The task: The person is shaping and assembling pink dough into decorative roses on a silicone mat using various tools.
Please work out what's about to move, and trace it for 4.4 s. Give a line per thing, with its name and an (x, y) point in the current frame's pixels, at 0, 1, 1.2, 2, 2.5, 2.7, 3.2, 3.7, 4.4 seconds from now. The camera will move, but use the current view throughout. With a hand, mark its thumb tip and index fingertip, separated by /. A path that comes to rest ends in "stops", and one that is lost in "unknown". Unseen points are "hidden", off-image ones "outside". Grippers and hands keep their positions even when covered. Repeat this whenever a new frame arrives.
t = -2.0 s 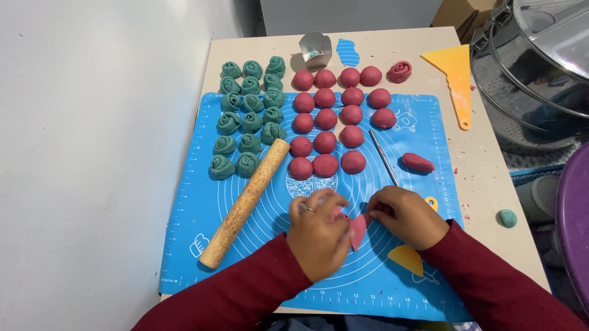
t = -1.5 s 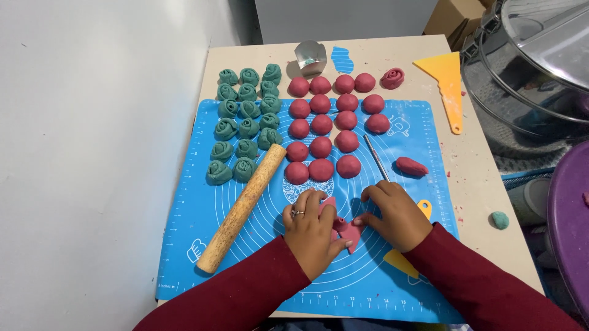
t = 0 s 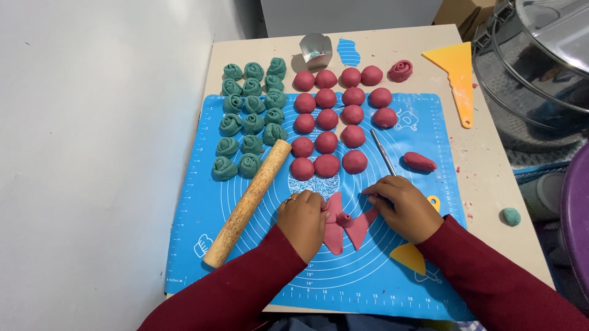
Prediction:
small yellow plastic scraper: (412, 253) (412, 253) (412, 253) (412, 253) (412, 253) (412, 253) (417, 249) (341, 216) (319, 221)
left hand: (325, 212)/(322, 210) (336, 212)/(341, 199) (339, 208)/(344, 195) (323, 200)/(326, 190) (322, 213)/(329, 202) (324, 221)/(339, 204) (305, 211)/(313, 205) (315, 201)/(295, 199) (307, 198)/(291, 199)
right hand: (373, 197)/(366, 193) (355, 205)/(348, 207) (359, 203)/(353, 207) (356, 199)/(342, 196) (381, 201)/(356, 193) (407, 210)/(398, 192) (433, 240)/(429, 220) (385, 215)/(379, 205) (369, 217)/(353, 216)

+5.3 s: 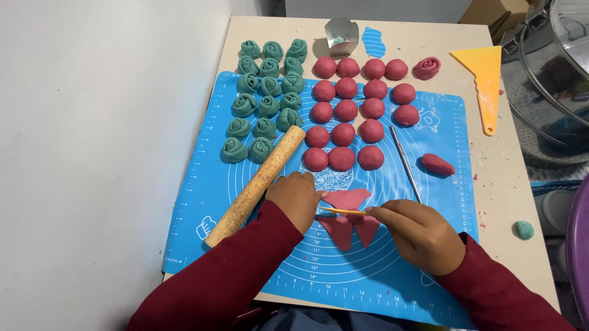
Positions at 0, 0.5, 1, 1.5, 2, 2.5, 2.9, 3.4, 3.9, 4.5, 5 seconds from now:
small yellow plastic scraper: (352, 211) (353, 211) (355, 208) (358, 207) (373, 192) (451, 182) (448, 208) (435, 194) stops
thin metal rod: (406, 165) (406, 165) (406, 165) (406, 165) (406, 165) (406, 165) (406, 165) (406, 165) (404, 166) (377, 186) (368, 207)
left hand: (326, 191)/(306, 187) (327, 191)/(305, 188) (326, 191)/(305, 188) (327, 192)/(305, 188) (319, 199)/(306, 186) (344, 211)/(317, 192) (344, 211)/(317, 194) (340, 210)/(318, 196) (324, 198)/(315, 191) (339, 202)/(349, 187) (343, 233)/(347, 211)
right hand: (387, 219)/(370, 209) (386, 220)/(373, 209) (387, 220)/(378, 206) (388, 216)/(382, 204) (405, 205)/(402, 192) (467, 186)/(466, 173) (453, 219)/(456, 206) (427, 197)/(436, 197) (408, 191)/(411, 191) (401, 187)/(393, 185) (387, 199)/(377, 195)

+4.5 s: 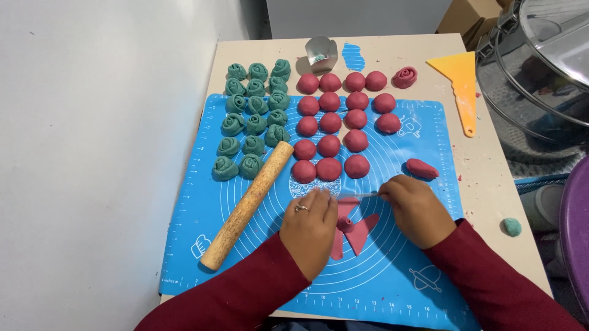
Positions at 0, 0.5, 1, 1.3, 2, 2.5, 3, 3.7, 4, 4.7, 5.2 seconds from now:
thin metal rod: (355, 196) (350, 215) (342, 217) (343, 211) (343, 215) (337, 219) (339, 221) (335, 217) (337, 215) stops
left hand: (326, 213)/(335, 197) (334, 244)/(336, 221) (342, 256)/(339, 226) (336, 246)/(331, 215) (336, 251)/(332, 219) (336, 257)/(325, 226) (336, 257)/(322, 232) (353, 258)/(327, 225) (365, 263)/(325, 225) (366, 268)/(329, 232) (360, 263)/(332, 224)
right hand: (386, 194)/(378, 193) (375, 207)/(364, 203) (374, 225)/(363, 210) (379, 223)/(362, 204) (381, 224)/(363, 207) (382, 226)/(364, 209) (383, 229)/(366, 214) (386, 227)/(365, 209) (382, 225)/(361, 205) (380, 220)/(366, 205) (382, 220)/(363, 202)

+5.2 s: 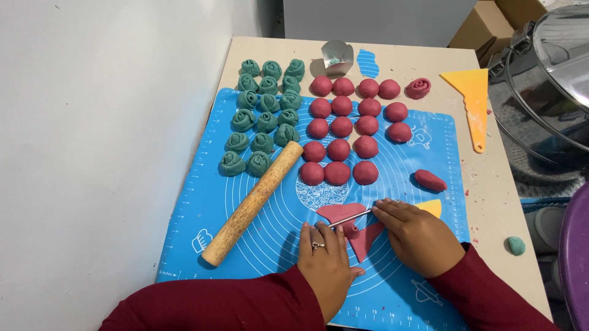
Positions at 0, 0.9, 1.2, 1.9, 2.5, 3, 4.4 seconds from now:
left hand: (364, 270)/(338, 229) (367, 272)/(337, 228) (365, 275)/(340, 239) (364, 268)/(338, 233) (368, 271)/(334, 231) (368, 273)/(337, 232) (370, 274)/(331, 215)

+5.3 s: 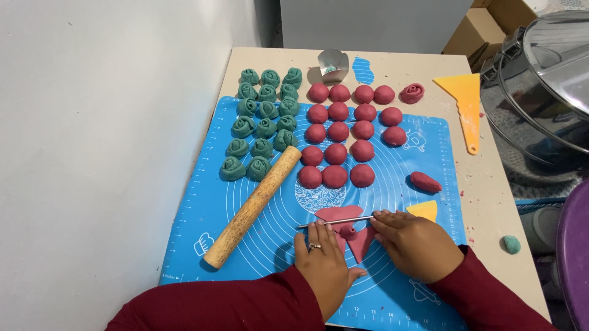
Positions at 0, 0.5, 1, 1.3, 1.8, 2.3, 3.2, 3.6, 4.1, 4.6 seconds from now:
right hand: (380, 237)/(368, 219) (374, 234)/(366, 209) (374, 233)/(367, 216) (373, 235)/(367, 216) (374, 236)/(368, 216) (373, 233)/(365, 210) (372, 235)/(368, 213) (372, 233)/(366, 208) (373, 236)/(370, 218) (369, 232)/(365, 207)

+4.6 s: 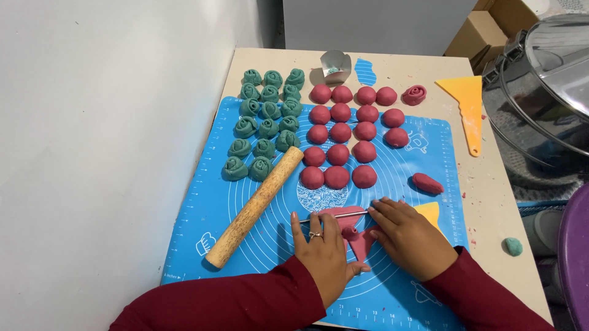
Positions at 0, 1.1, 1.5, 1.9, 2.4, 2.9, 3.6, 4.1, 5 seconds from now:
left hand: (368, 265)/(333, 219) (369, 269)/(334, 226) (368, 257)/(331, 211) (369, 261)/(330, 226) (368, 266)/(329, 224) (365, 254)/(328, 208) (366, 252)/(328, 206) (367, 251)/(329, 205) (366, 246)/(328, 201)

